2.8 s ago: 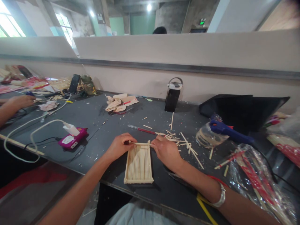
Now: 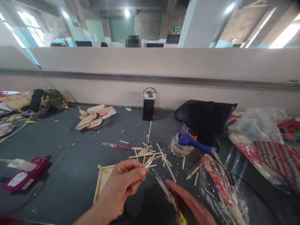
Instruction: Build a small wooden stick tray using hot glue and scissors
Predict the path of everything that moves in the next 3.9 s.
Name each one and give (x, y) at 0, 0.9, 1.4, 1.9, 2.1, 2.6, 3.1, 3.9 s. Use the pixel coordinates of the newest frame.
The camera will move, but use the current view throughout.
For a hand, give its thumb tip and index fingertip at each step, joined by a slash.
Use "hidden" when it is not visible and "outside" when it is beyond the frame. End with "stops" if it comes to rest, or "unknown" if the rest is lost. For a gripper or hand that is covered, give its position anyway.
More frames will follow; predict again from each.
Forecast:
short wooden stick: (143, 171) (151, 175) (160, 189) (165, 200) (165, 204) (165, 202) (165, 200) (147, 187)
scissors with red and yellow handles: hidden (164, 198) (174, 217) outside outside outside outside (177, 219)
left hand: (147, 168)/(144, 173) (153, 179)/(152, 185) (159, 194)/(163, 199) (161, 206)/(168, 218) (162, 211)/(168, 224) (160, 211)/(165, 213) (160, 206)/(167, 217) (145, 187)/(150, 197)

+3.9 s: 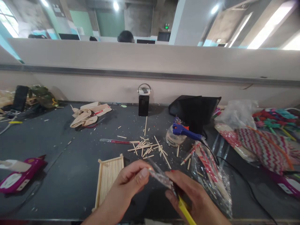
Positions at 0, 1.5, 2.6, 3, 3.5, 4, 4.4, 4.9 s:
short wooden stick: (149, 169) (152, 172) (147, 160) (147, 157) (148, 154) (148, 151) (150, 150) (149, 153)
scissors with red and yellow handles: (175, 193) (174, 190) (167, 179) (167, 176) (168, 168) (169, 168) (178, 166) (168, 169)
left hand: (148, 169)/(152, 178) (157, 175)/(158, 180) (151, 165)/(152, 163) (152, 163)/(153, 162) (153, 154)/(153, 158) (155, 153)/(156, 155) (150, 150)/(153, 154) (150, 156)/(153, 156)
right hand: (171, 190)/(162, 181) (182, 194)/(161, 176) (165, 180)/(155, 166) (168, 179)/(156, 161) (171, 175)/(158, 156) (171, 172)/(159, 157) (175, 163)/(166, 154) (168, 170)/(158, 156)

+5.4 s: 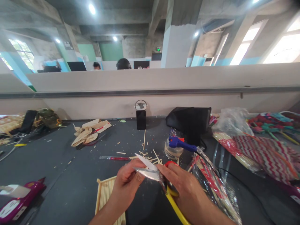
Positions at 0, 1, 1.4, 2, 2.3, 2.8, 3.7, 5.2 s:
short wooden stick: (143, 168) (138, 159) (135, 162) (135, 155) (134, 150) (135, 171) (135, 165) (135, 163)
scissors with red and yellow handles: (165, 184) (163, 181) (157, 178) (162, 169) (166, 157) (161, 160) (157, 183) (159, 180)
left hand: (145, 171)/(148, 170) (139, 161)/(139, 162) (138, 165)/(138, 165) (136, 157)/(136, 158) (126, 147)/(127, 150) (142, 173)/(145, 172) (135, 169)/(137, 163) (133, 165)/(135, 164)
right hand: (169, 188)/(154, 169) (160, 178)/(152, 164) (161, 181)/(147, 163) (160, 169)/(153, 162) (156, 154)/(153, 147) (150, 159)/(147, 151) (156, 181)/(146, 168) (159, 176)/(149, 165)

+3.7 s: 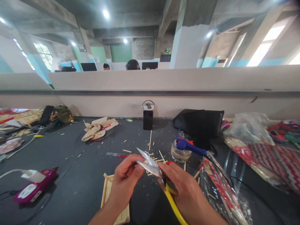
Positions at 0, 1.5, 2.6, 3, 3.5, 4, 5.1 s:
short wooden stick: (143, 162) (143, 160) (145, 164) (143, 166) hidden hidden (115, 176)
scissors with red and yellow handles: (164, 182) (167, 179) (168, 178) (168, 181) (169, 180) (175, 200) (172, 195)
left hand: (143, 166)/(144, 161) (141, 162)/(142, 161) (145, 167)/(144, 169) (147, 168)/(147, 168) (147, 167)/(151, 168) (116, 191)/(122, 190) (110, 178)/(112, 174)
right hand: (163, 181)/(153, 167) (166, 176)/(156, 164) (172, 179)/(157, 168) (174, 183)/(158, 169) (175, 181)/(159, 168) (186, 207)/(174, 191) (126, 172)/(125, 178)

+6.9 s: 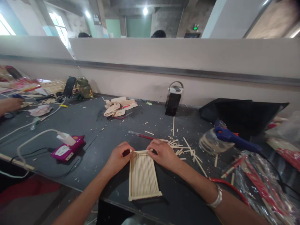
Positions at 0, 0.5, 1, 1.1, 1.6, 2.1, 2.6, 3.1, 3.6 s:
short wooden stick: (141, 151) (141, 151) (141, 151) (141, 151) (141, 151) (140, 151) (142, 143) (169, 161) (189, 173)
left hand: (134, 152)/(135, 154) (134, 152)/(135, 153) (135, 152)/(135, 153) (135, 151)/(136, 153) (135, 151)/(135, 153) (135, 151)/(135, 153) (135, 152)/(135, 151) (139, 158)/(147, 151) (190, 178)/(194, 177)
right hand: (149, 151)/(147, 153) (149, 151)/(148, 154) (149, 151)/(147, 154) (149, 151)/(147, 154) (149, 151)/(147, 154) (149, 151)/(148, 154) (149, 144)/(148, 147) (177, 160)/(187, 177) (271, 151)/(265, 146)

